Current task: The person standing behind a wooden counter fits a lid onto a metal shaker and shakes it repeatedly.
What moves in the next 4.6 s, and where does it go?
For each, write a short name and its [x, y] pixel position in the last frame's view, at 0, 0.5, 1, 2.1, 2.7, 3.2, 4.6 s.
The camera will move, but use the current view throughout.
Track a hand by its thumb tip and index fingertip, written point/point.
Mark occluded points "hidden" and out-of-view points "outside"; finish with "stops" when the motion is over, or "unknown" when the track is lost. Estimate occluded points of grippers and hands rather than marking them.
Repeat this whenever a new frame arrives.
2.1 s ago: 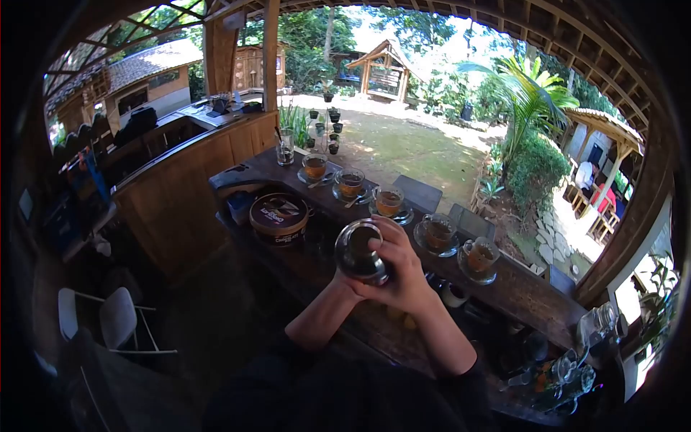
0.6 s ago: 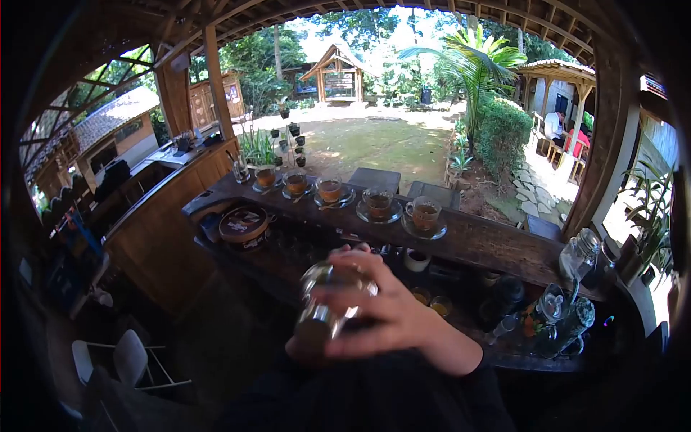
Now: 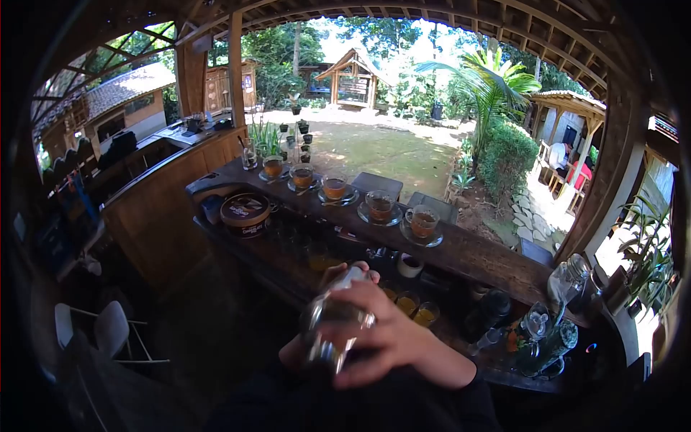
stainless steel cocktail shaker: [338, 316] [260, 264] [255, 218] [330, 317] [320, 285] [290, 227] [585, 352]
left hand: [340, 273]/[362, 273] [278, 238]/[289, 233] [262, 211]/[266, 209] [329, 244]/[352, 257] [310, 253]/[328, 252] [289, 230]/[301, 226] [562, 313]/[566, 334]
right hand: [343, 361]/[340, 365] [257, 287]/[238, 275] [245, 244]/[244, 220] [332, 367]/[326, 382] [312, 322]/[318, 304] [272, 258]/[274, 224] [581, 369]/[630, 373]

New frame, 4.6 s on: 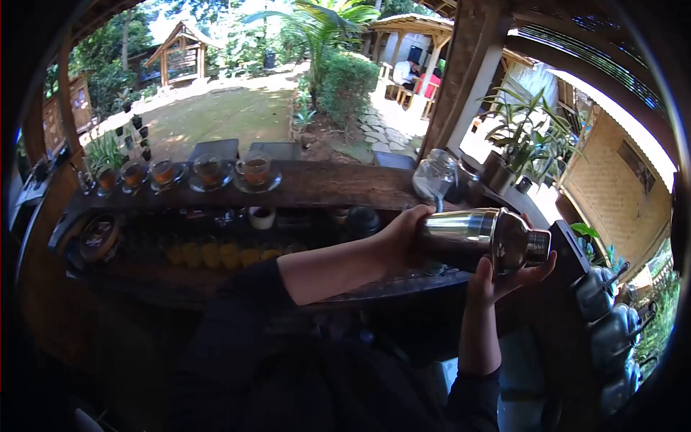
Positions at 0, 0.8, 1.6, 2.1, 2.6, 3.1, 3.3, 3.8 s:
stainless steel cocktail shaker: [480, 239] [483, 221] [243, 288] [328, 270] [445, 271] [475, 264] [484, 323] [429, 283]
left hand: [433, 207]/[448, 226] [440, 175]/[452, 201] [277, 129]/[321, 139] [321, 154]/[354, 175] [416, 217]/[432, 239] [433, 227]/[449, 241] [475, 225]/[489, 242] [388, 194]/[411, 195]
right hand: [484, 260]/[555, 247] [478, 254]/[549, 261] [186, 369]/outside [260, 311]/[421, 348] [402, 308]/[524, 279] [461, 296]/[541, 279] [439, 339]/[519, 282] [365, 327]/[504, 312]

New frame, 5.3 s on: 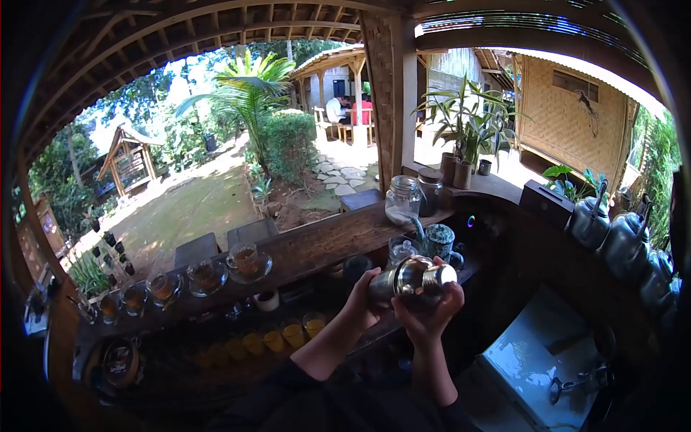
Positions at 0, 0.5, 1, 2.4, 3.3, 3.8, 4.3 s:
stainless steel cocktail shaker: [408, 282] [436, 269] [446, 288] [423, 344] [463, 297] [405, 292] [323, 307]
left hand: [376, 268]/[397, 272] [401, 251]/[418, 251] [397, 254]/[414, 258] [395, 272]/[421, 276] [424, 250]/[444, 250] [376, 243]/[398, 249] [309, 265]/[340, 275]
right hand: [392, 301]/[448, 281] [426, 295]/[479, 267] [428, 320]/[508, 308] [395, 383]/[474, 373] [450, 333]/[502, 324] [386, 333]/[434, 330] [294, 334]/[328, 338]

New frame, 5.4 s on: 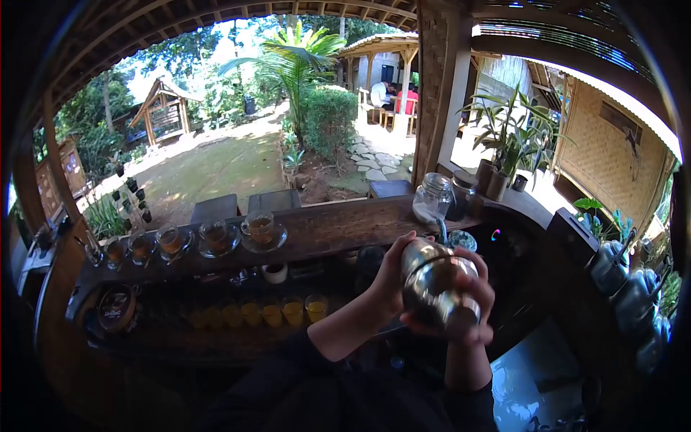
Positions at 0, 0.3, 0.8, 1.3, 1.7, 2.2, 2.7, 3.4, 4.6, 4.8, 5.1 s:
stainless steel cocktail shaker: [438, 284] [433, 265] [315, 264] [129, 307] [93, 334] [90, 343] [110, 379] [135, 352] [105, 348] [121, 374] [146, 319]
left hand: [412, 232]/[440, 239] [403, 243]/[422, 244] [298, 265]/[317, 256] [122, 312]/[128, 296] [95, 333]/[98, 317] [83, 320]/[90, 306] [87, 334]/[91, 323] [125, 340]/[131, 322] [93, 322]/[99, 308] [101, 316]/[111, 305] [143, 315]/[153, 296]
right hand: [409, 319]/[470, 332] [415, 293]/[467, 271] [312, 305]/[325, 270] [142, 353]/[117, 330] [98, 370]/[74, 351] [93, 381]/[71, 366] [135, 412]/[126, 429] [152, 391]/[127, 362] [119, 386]/[87, 361] [137, 413]/outside [151, 356]/[125, 313]

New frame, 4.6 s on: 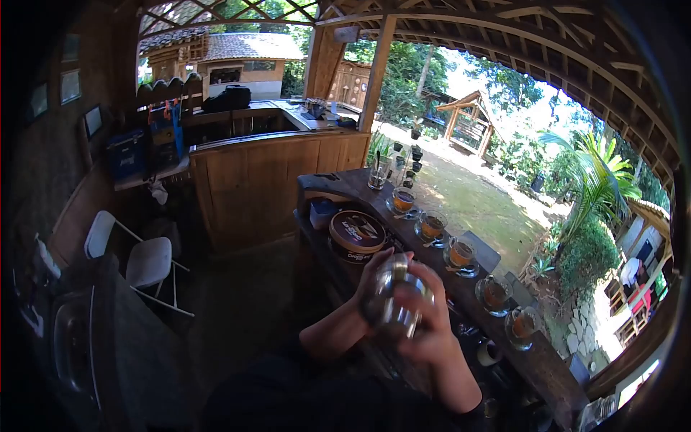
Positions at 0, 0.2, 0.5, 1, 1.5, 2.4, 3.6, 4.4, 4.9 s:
stainless steel cocktail shaker: [394, 298] [409, 350] [460, 327] [488, 398] [471, 380] [433, 296] [464, 329] [463, 385] [432, 319]
left hand: [384, 253]/[409, 256] [417, 272]/[445, 283] [444, 310]/[463, 307] [459, 374]/[482, 370] [460, 342]/[480, 340] [441, 259]/[465, 271] [446, 321]/[459, 319] [458, 314]/[484, 323] [416, 297]/[434, 302]
right hand: [379, 345]/[396, 309] [391, 395]/[390, 429] [442, 361]/[493, 332] outside [463, 417]/[485, 414] [412, 337]/[422, 340] [449, 361]/[476, 349] outside [409, 351]/[449, 325]

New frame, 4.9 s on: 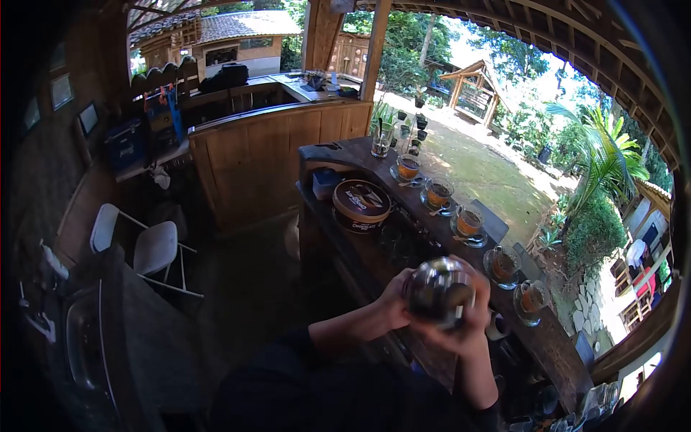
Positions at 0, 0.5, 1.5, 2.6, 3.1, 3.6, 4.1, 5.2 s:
stainless steel cocktail shaker: [438, 293] [424, 239] outside hidden hidden outside outside hidden
left hand: [422, 268]/[440, 274] [400, 239]/[416, 242] [588, 376]/[581, 395] unknown
right hand: [414, 328]/[455, 301] [406, 265]/[430, 232] unknown

